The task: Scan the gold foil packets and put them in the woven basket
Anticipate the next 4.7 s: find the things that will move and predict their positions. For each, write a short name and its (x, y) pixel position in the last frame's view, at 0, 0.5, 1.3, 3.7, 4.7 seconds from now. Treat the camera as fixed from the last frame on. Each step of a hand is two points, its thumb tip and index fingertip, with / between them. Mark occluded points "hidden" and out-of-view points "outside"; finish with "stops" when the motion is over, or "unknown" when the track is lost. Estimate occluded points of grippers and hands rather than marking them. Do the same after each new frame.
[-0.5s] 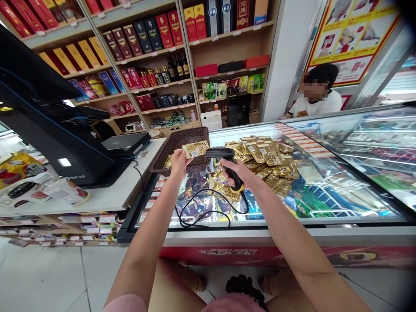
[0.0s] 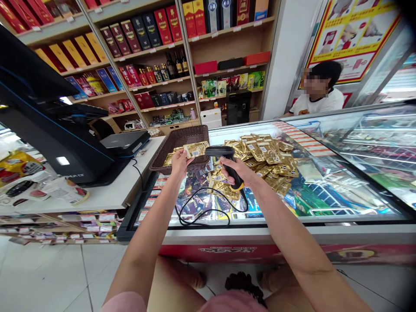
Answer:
black and yellow barcode scanner: (228, 162) (234, 157) (238, 158) (231, 158) (234, 157)
gold foil packet: (196, 149) (178, 152) hidden hidden hidden
gold foil packet: hidden hidden (216, 180) (182, 151) hidden
left hand: (189, 149)/(187, 152) (179, 143)/(170, 140) (210, 177)/(203, 179) (185, 137)/(185, 137) (200, 163)/(197, 161)
right hand: (221, 159)/(224, 167) (229, 151)/(230, 161) (235, 151)/(233, 163) (223, 155)/(225, 164) (227, 153)/(228, 161)

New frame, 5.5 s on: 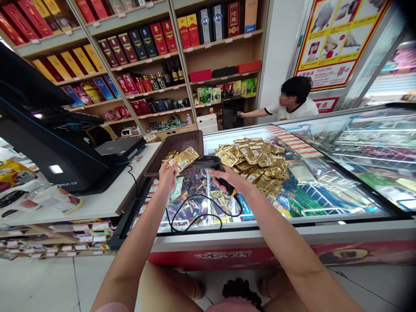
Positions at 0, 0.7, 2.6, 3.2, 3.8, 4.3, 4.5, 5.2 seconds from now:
black and yellow barcode scanner: (216, 171) (216, 171) (235, 155) (232, 157) (215, 168) (214, 169) (214, 169) (225, 161)
gold foil packet: hidden hidden (219, 169) (202, 154) (186, 157) (186, 157) (187, 157) (171, 149)
left hand: (179, 161)/(174, 161) (179, 160)/(174, 160) (225, 180)/(218, 164) (197, 153)/(197, 153) (175, 158)/(177, 154) (176, 158)/(178, 156) (176, 159)/(178, 156) (163, 149)/(163, 142)
right hand: (209, 174)/(215, 179) (209, 175)/(215, 179) (233, 148)/(230, 161) (229, 151)/(226, 162) (210, 168)/(213, 176) (208, 170)/(214, 178) (208, 170)/(214, 178) (219, 157)/(218, 166)

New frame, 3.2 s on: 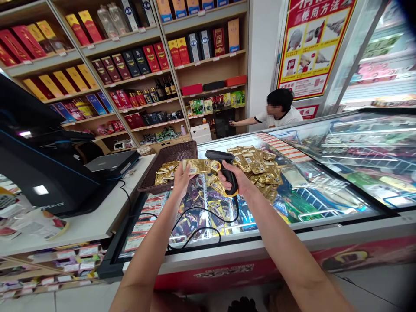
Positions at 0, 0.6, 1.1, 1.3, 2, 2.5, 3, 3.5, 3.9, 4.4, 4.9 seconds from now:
black and yellow barcode scanner: (226, 167) (211, 179) (210, 180) (210, 180) (220, 172) (229, 165) (229, 164) (224, 169) (218, 176) (214, 179) (214, 180)
gold foil packet: (198, 166) (182, 169) (182, 169) (183, 169) (167, 161) hidden hidden hidden hidden hidden hidden
gold foil packet: hidden hidden hidden hidden hidden (218, 180) (216, 183) (189, 167) (186, 172) stops
left hand: (192, 165)/(192, 165) (171, 170)/(173, 167) (171, 171)/(173, 168) (171, 171)/(173, 168) (158, 162)/(158, 155) (222, 183)/(219, 176) (220, 187)/(214, 180) (182, 170)/(180, 170) (177, 173)/(176, 174) stops
right hand: (223, 162)/(221, 172) (205, 180)/(209, 187) (204, 182)/(210, 189) (203, 182)/(210, 190) (214, 168)/(214, 176) (226, 158)/(227, 171) (226, 158)/(227, 172) (220, 165)/(219, 173) (212, 174)/(213, 181) (208, 180)/(213, 187) (208, 180)/(213, 188)

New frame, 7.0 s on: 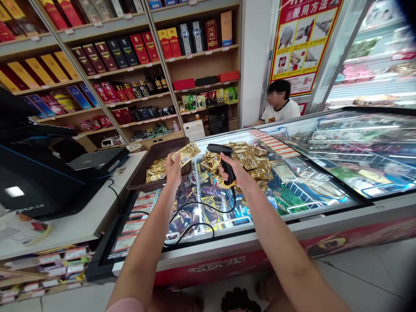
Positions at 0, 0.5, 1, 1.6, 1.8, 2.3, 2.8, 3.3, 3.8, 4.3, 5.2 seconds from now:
black and yellow barcode scanner: (226, 160) (211, 170) (209, 172) (226, 159) (243, 151) (242, 149) (239, 152) (230, 157) (222, 161) (218, 164) (229, 157)
gold foil packet: (187, 153) (181, 161) (180, 161) (164, 161) hidden hidden hidden hidden hidden hidden hidden
gold foil packet: hidden hidden hidden hidden hidden (226, 151) (209, 150) (187, 151) (184, 151) (185, 153) hidden
left hand: (180, 153)/(180, 155) (172, 161)/(172, 163) (172, 162)/(173, 163) (159, 157)/(158, 156) (168, 152)/(162, 149) (231, 156)/(226, 155) (207, 151)/(203, 149) (183, 157)/(183, 154) (175, 157)/(182, 153) (177, 158)/(184, 155) unknown
right hand: (220, 154)/(221, 164) (203, 171)/(210, 179) (202, 173)/(211, 184) (222, 154)/(223, 164) (240, 143)/(237, 152) (242, 140)/(238, 150) (236, 143)/(233, 153) (226, 150)/(226, 159) (217, 157)/(221, 168) (211, 163)/(216, 173) (225, 152)/(224, 161)

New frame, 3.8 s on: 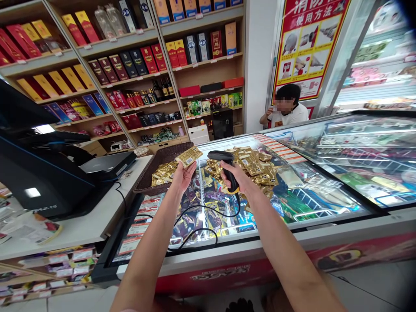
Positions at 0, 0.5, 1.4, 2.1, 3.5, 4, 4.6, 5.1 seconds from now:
black and yellow barcode scanner: (226, 166) (222, 169) (233, 163) (241, 157) (225, 170) (225, 171) (231, 164) (240, 159)
gold foil packet: hidden hidden hidden (219, 160) (192, 160) (189, 163) hidden hidden
right hand: (220, 162)/(225, 173) (215, 168)/(220, 178) (229, 158)/(228, 166) (239, 150)/(235, 159) (220, 166)/(222, 176) (219, 165)/(224, 178) (228, 159)/(229, 168) (240, 151)/(235, 160)

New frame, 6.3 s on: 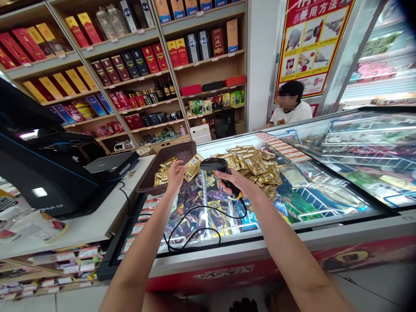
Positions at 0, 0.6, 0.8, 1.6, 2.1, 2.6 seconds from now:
black and yellow barcode scanner: (222, 172) (224, 172) (223, 171) (248, 159) (247, 156) (240, 159)
gold foil packet: hidden hidden hidden hidden (227, 155) (210, 150)
left hand: (187, 166)/(184, 163) (189, 167)/(186, 164) (189, 168)/(185, 165) (201, 157)/(200, 157) (231, 159)/(226, 153) (207, 149)/(203, 151)
right hand: (215, 174)/(221, 180) (215, 173)/(224, 181) (216, 174)/(222, 181) (241, 150)/(243, 159) (243, 147)/(243, 158) (235, 151)/(236, 163)

